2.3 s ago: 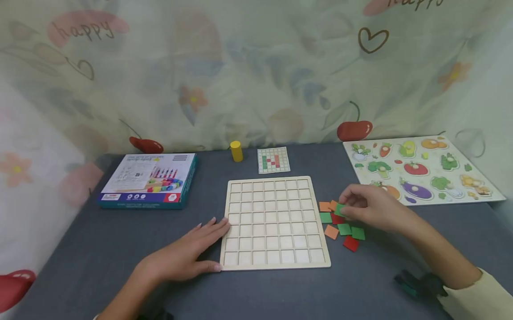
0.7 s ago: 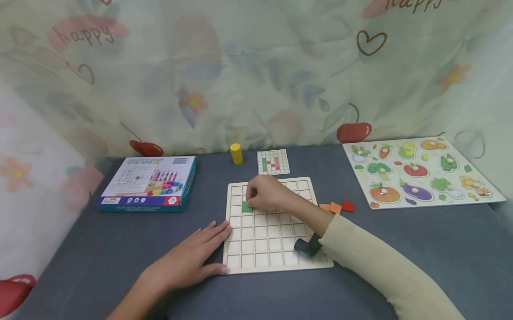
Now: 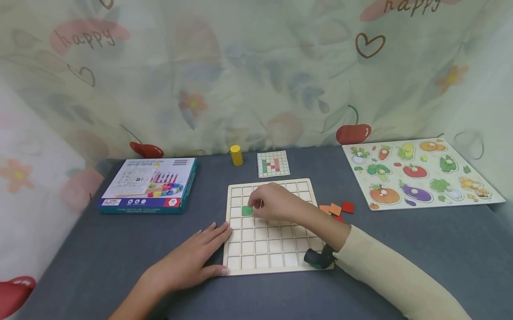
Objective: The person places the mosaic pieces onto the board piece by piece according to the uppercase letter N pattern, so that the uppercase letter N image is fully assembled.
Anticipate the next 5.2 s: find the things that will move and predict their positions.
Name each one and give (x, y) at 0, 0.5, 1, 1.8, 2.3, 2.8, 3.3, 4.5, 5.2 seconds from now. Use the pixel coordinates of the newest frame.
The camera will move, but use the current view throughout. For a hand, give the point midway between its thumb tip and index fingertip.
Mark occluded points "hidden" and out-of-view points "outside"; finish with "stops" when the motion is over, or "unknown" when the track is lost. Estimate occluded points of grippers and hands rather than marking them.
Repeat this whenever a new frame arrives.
green square tile: (326, 220) (326, 220) (326, 220) (327, 221) (311, 217) (278, 215) (247, 222) stops
right hand: (253, 209) (308, 215) (328, 221) (325, 216) (311, 211) (280, 211) (251, 217) (340, 230) (341, 233)

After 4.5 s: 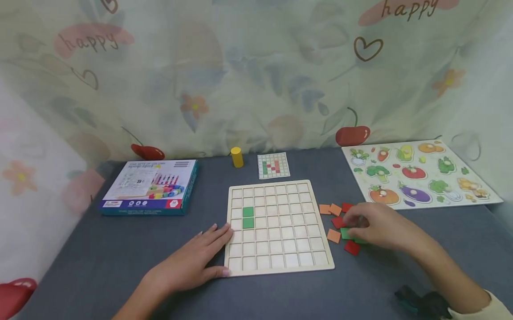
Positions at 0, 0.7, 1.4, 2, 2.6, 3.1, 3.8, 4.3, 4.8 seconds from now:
green square tile: (346, 234) (346, 235) (322, 226) (273, 227) (247, 235) stops
green square tile: (360, 241) (360, 241) (360, 241) (360, 241) (360, 241) (360, 241) (358, 238) (357, 239) (338, 238)
right hand: (341, 231) (342, 233) (322, 222) (274, 221) (251, 231) (266, 231) (354, 241) (352, 238) (333, 232)

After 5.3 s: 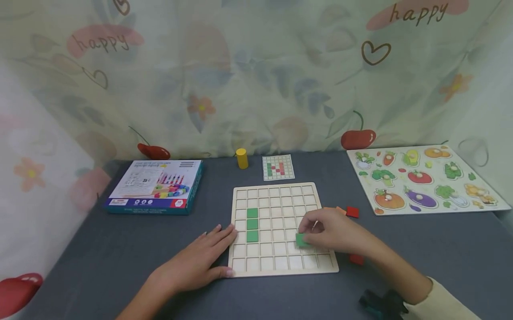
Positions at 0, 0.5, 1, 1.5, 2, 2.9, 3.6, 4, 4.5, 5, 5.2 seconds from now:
green square tile: (302, 240) (269, 242) (252, 250) stops
red square tile: (356, 259) (356, 259) (356, 259) (356, 259) (355, 257) (354, 255) (344, 250) (321, 238) (293, 230) (268, 225) (265, 223)
right hand: (303, 235) (271, 236) (253, 243) (254, 245) (286, 234) (352, 255) (341, 250) (322, 238) (294, 230) (270, 224) (267, 223)

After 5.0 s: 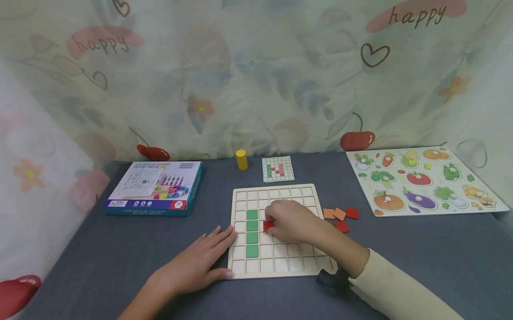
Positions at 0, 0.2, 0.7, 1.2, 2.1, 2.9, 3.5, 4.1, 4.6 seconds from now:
red square tile: (342, 227) (342, 227) (342, 227) (344, 229) (348, 233) (341, 229) (321, 228) (296, 231) (276, 237)
right hand: (270, 226) (267, 224) (269, 226) (309, 225) (343, 233) (337, 230) (318, 228) (295, 231) (276, 237)

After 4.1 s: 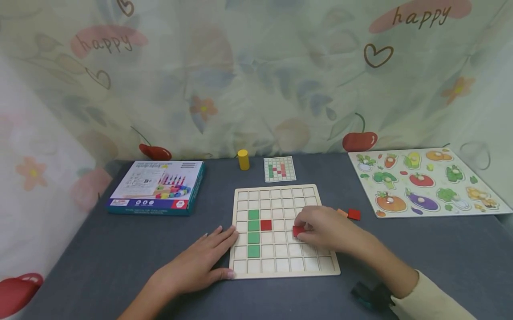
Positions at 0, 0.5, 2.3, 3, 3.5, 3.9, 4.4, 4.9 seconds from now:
red square tile: (297, 231) (278, 237) stops
red square tile: (354, 214) (354, 214) (359, 217) (349, 218) (325, 229) (297, 246) (294, 250) (295, 250)
right hand: (296, 231) (277, 237) (351, 218) (342, 217) (320, 230) (296, 245) (289, 249) (315, 217)

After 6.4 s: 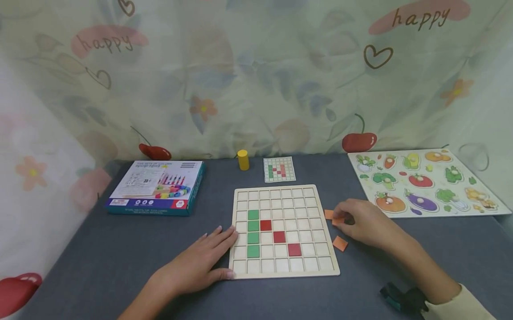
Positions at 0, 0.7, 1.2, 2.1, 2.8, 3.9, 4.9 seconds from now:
orange square tile: (338, 220) (313, 228) (294, 236) stops
orange square tile: (340, 244) hidden hidden hidden (340, 242) (339, 236) (304, 225)
right hand: (331, 221) (307, 228) (294, 234) (296, 231) (334, 241) (338, 236) (306, 223)

